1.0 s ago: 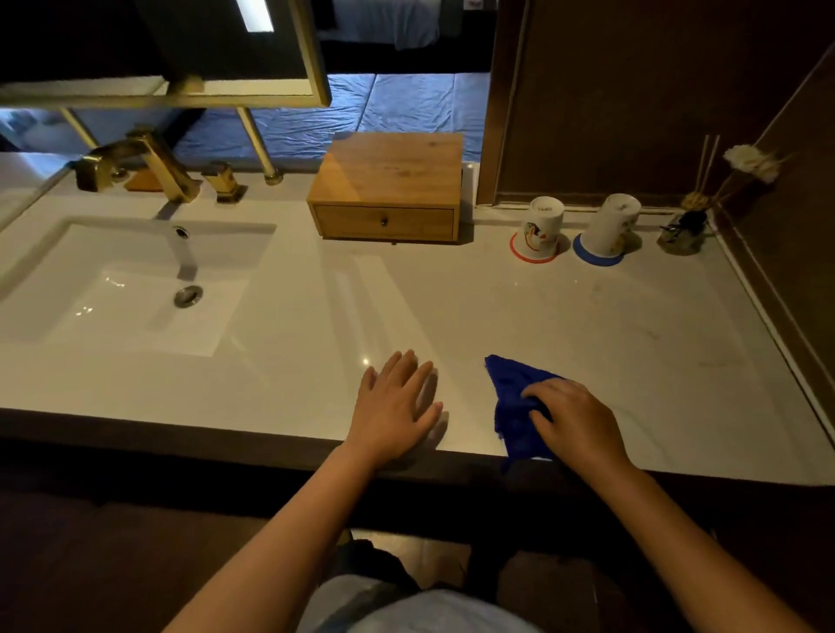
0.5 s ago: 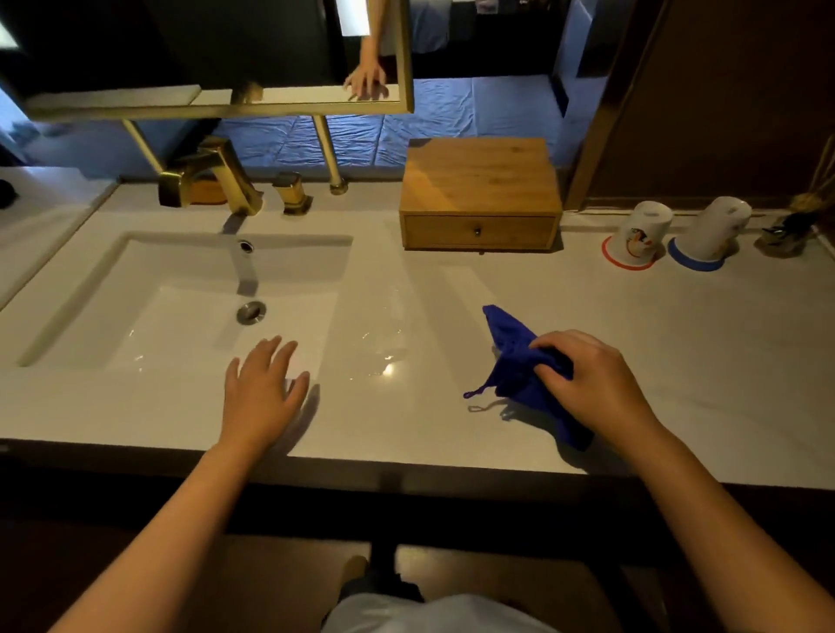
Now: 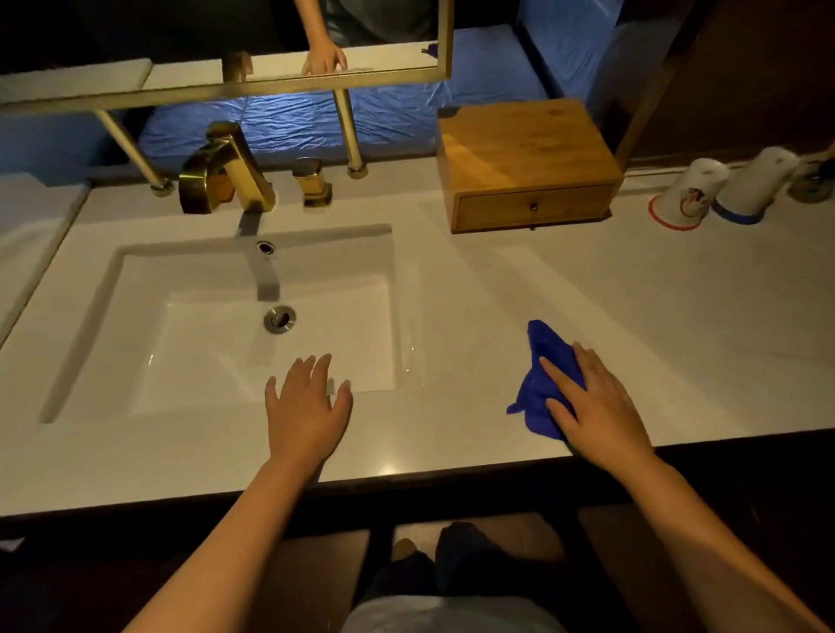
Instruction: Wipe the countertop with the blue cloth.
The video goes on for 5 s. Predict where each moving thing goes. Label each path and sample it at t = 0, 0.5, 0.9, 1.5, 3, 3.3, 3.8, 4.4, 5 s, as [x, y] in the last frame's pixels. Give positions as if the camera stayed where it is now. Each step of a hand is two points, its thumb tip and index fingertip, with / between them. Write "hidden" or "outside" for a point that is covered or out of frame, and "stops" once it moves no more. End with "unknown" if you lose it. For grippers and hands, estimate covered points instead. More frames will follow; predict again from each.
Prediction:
blue cloth: [548, 381] [542, 369] [546, 391] [475, 362] [468, 304] [401, 328] [488, 270] [406, 297] [419, 259]
left hand: [340, 382]/[326, 357] [341, 381]/[328, 357] [342, 381]/[327, 354] [335, 387]/[312, 354] [319, 367]/[300, 339] [320, 369]/[301, 342] stops
right hand: [548, 400]/[548, 356] [551, 359]/[569, 321] [528, 397]/[544, 345] [447, 360]/[473, 325] [449, 295]/[461, 272] [376, 318]/[381, 298] [502, 244]/[494, 249] [388, 285]/[387, 272] [405, 252]/[402, 243]

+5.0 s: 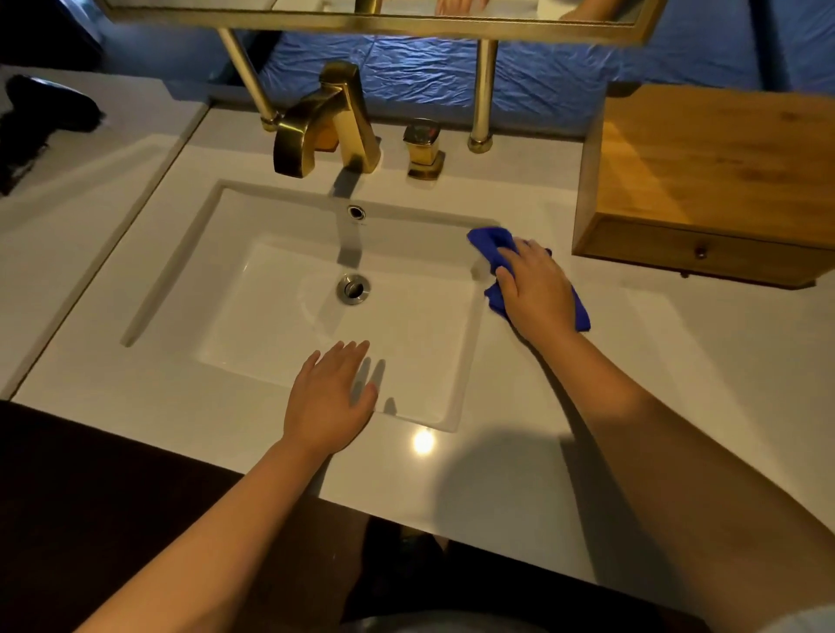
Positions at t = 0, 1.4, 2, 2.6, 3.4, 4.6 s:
blue cloth: [519, 277] [463, 411] [410, 374] [557, 414] outside outside
left hand: [368, 382]/[363, 341] [370, 375]/[365, 340] [366, 376]/[362, 341] [430, 400]/[420, 354] [760, 543]/[709, 462] [751, 537]/[697, 457]
right hand: [505, 266]/[504, 250] [457, 437]/[457, 382] [419, 388]/[414, 368] [563, 445]/[572, 404] outside outside

